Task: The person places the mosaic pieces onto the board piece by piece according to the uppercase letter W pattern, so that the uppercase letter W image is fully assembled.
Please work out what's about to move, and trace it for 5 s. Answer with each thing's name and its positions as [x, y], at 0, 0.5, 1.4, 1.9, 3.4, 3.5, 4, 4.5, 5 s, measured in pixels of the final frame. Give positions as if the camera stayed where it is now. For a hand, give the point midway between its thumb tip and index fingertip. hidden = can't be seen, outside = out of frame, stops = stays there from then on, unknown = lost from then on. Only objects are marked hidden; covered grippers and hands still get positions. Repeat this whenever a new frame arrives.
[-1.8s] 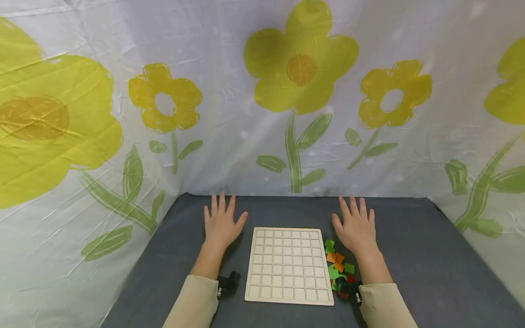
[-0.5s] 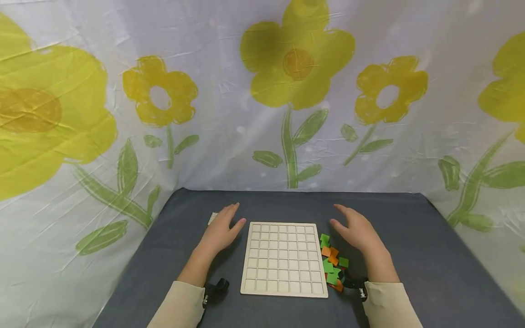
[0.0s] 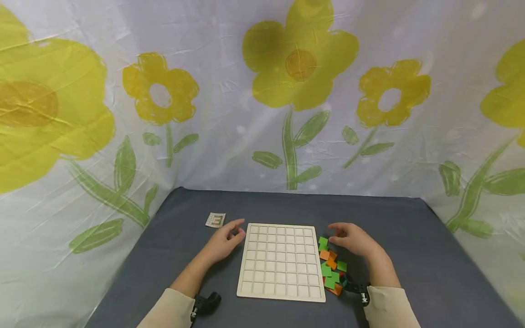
green square tile: [323, 241] [323, 241] [329, 238] [331, 238] [315, 236] [314, 237] [307, 246] stops
left hand: [240, 225] [242, 239] [242, 247] [241, 250] [247, 251] stops
right hand: [320, 232] [315, 239] [320, 238] [326, 238] [310, 235] [308, 236] [302, 244] stops

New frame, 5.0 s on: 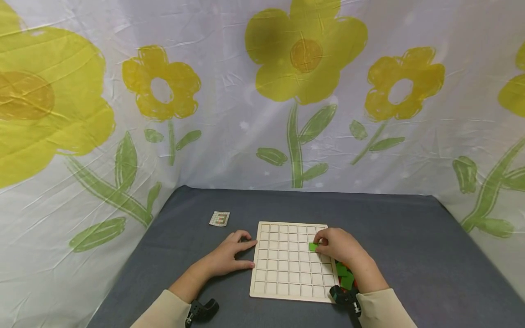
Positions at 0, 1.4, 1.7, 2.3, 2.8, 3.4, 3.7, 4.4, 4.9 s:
right hand: [307, 246] [330, 244] [333, 253] [333, 253] [334, 254] [332, 248] stops

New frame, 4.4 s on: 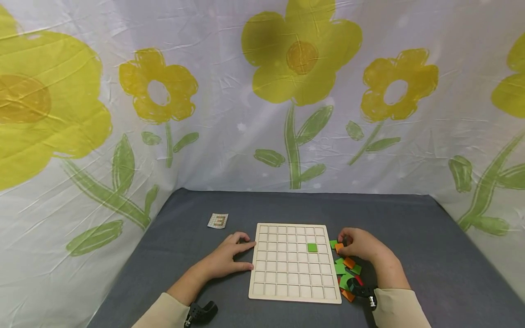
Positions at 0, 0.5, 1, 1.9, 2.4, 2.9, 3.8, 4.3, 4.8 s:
orange square tile: [339, 247] [340, 247] [338, 241] [325, 244] [319, 251] [316, 258] stops
right hand: [331, 247] [333, 246] [333, 243] [320, 245] [314, 253] [311, 260] [307, 260] [307, 256] [326, 245]

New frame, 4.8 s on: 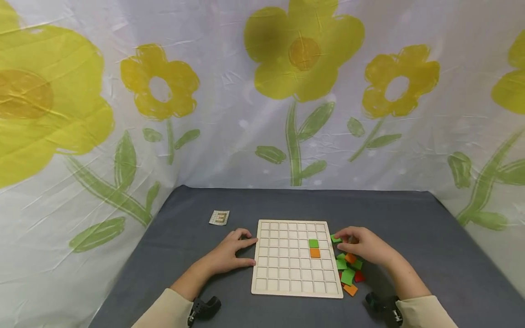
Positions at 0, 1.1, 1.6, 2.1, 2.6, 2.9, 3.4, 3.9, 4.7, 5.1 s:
green square tile: [336, 239] [336, 242] [339, 246] [321, 264] [319, 269] [318, 270] [316, 264] stops
right hand: [328, 241] [330, 240] [332, 245] [316, 262] [313, 269] [313, 269] [313, 263] [317, 254] [353, 270] [349, 269]

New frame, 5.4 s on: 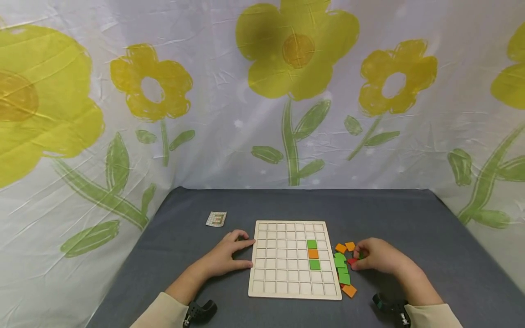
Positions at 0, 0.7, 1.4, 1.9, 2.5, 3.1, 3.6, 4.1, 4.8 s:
red quarter-circle tile: [352, 261] [354, 257] [352, 252] [335, 252] [318, 278] [316, 280] [314, 278] stops
right hand: [345, 263] [343, 259] [343, 254] [326, 255] [312, 280] [310, 281] [308, 279] [309, 273] [337, 246]

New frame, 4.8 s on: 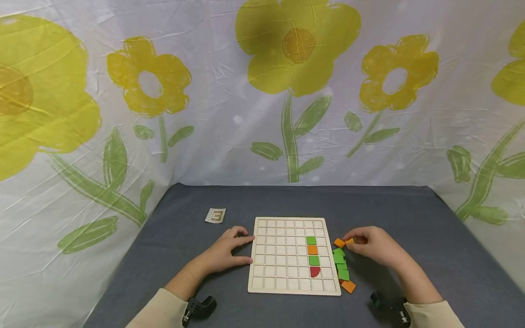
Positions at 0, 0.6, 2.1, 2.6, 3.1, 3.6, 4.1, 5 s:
green square tile: [363, 250] [363, 250] [338, 238] [320, 244] [304, 256] [302, 272] stops
right hand: [336, 242] [357, 252] [333, 237] [315, 244] [299, 257] [297, 272] [297, 273] [299, 264]

